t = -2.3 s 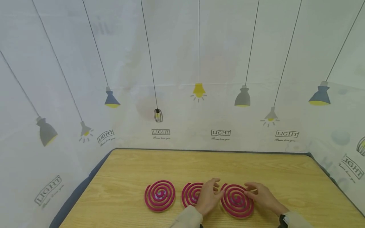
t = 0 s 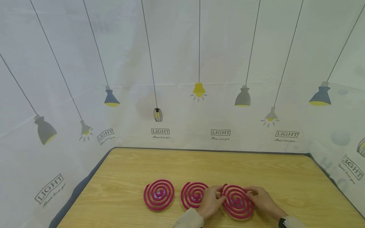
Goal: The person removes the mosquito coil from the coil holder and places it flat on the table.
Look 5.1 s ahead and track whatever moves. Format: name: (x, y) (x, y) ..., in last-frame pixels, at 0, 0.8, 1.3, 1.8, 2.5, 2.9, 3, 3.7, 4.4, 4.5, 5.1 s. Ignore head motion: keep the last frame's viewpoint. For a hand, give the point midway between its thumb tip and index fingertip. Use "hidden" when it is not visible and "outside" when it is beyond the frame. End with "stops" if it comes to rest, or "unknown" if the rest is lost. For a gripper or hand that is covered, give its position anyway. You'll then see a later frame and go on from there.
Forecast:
magenta spiral mosquito coil: (238, 203) (237, 195) (235, 191) (234, 184) stops
left hand: (224, 188) (223, 184) (220, 180) (218, 175) (217, 172) (216, 172) (216, 172) (218, 175) (219, 175) (220, 175) (220, 172)
right hand: (243, 188) (244, 184) (244, 180) (243, 175) stops

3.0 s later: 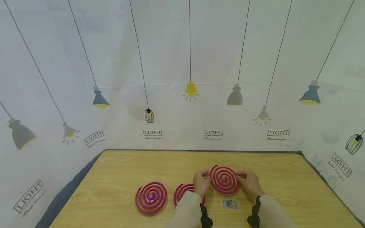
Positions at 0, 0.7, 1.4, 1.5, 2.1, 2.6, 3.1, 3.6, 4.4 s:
left hand: (209, 173) (211, 175) (212, 176) (213, 176) (214, 173) (211, 169) (200, 170) (189, 175) (182, 182)
right hand: (234, 173) (234, 175) (236, 176) (236, 176) (237, 174) (228, 172) (215, 175) (210, 180) (203, 187)

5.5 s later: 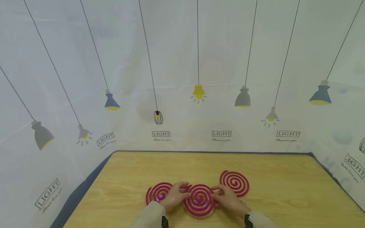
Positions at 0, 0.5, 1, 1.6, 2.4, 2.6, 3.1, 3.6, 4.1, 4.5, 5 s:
magenta spiral mosquito coil: (200, 200) (204, 202) (209, 203) (211, 203) (212, 199) (213, 198) (213, 187) (208, 178) (206, 179) (206, 182) (206, 183)
small metal coil holder: (200, 201) (204, 203) (209, 204) (211, 204) stops
left hand: (190, 185) (192, 189) (196, 191) (198, 191) (199, 186) (198, 185) (198, 173) (194, 167) (193, 169) (194, 171) (193, 174)
right hand: (210, 189) (214, 189) (218, 189) (220, 190) (222, 189) (223, 187) (223, 178) (219, 169) (217, 170) (216, 172) (215, 174)

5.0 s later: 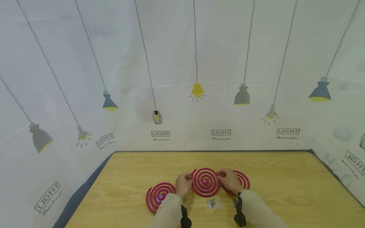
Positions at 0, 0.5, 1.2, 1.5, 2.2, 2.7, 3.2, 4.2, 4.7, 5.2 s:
left hand: (193, 173) (193, 174) (193, 175) (193, 176) (192, 171) (189, 170) (182, 171) (157, 176) (149, 182) (151, 187)
right hand: (215, 173) (216, 173) (216, 174) (216, 174) (216, 172) (211, 172) (203, 171) (182, 176) (176, 183) (176, 184)

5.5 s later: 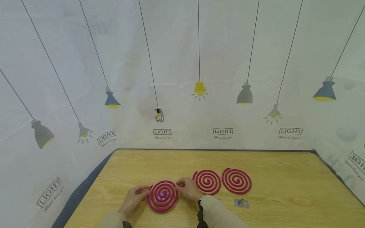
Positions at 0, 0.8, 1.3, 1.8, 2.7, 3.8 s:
magenta spiral mosquito coil: (163, 196) (164, 198) (165, 198) (167, 198) (176, 197) (180, 201)
small metal coil holder: (163, 196) (165, 197) (165, 197) (167, 198) (176, 197) (180, 200)
left hand: (152, 185) (154, 186) (155, 185) (157, 185) (165, 184) (169, 184)
right hand: (177, 183) (177, 184) (178, 186) (180, 186) (187, 184) (190, 186)

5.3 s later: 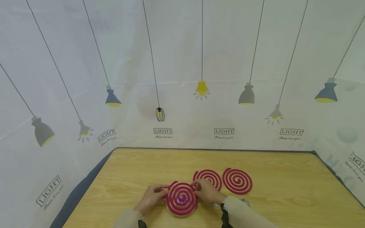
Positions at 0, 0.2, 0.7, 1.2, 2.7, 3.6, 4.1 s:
magenta spiral mosquito coil: (182, 199) (181, 197) (180, 193) (182, 186) (175, 180) (174, 183) (173, 184)
left hand: (171, 185) (170, 184) (169, 180) (170, 174) (165, 171) (164, 174) (163, 175)
right hand: (192, 186) (192, 185) (192, 181) (194, 175) (188, 170) (186, 174) (186, 175)

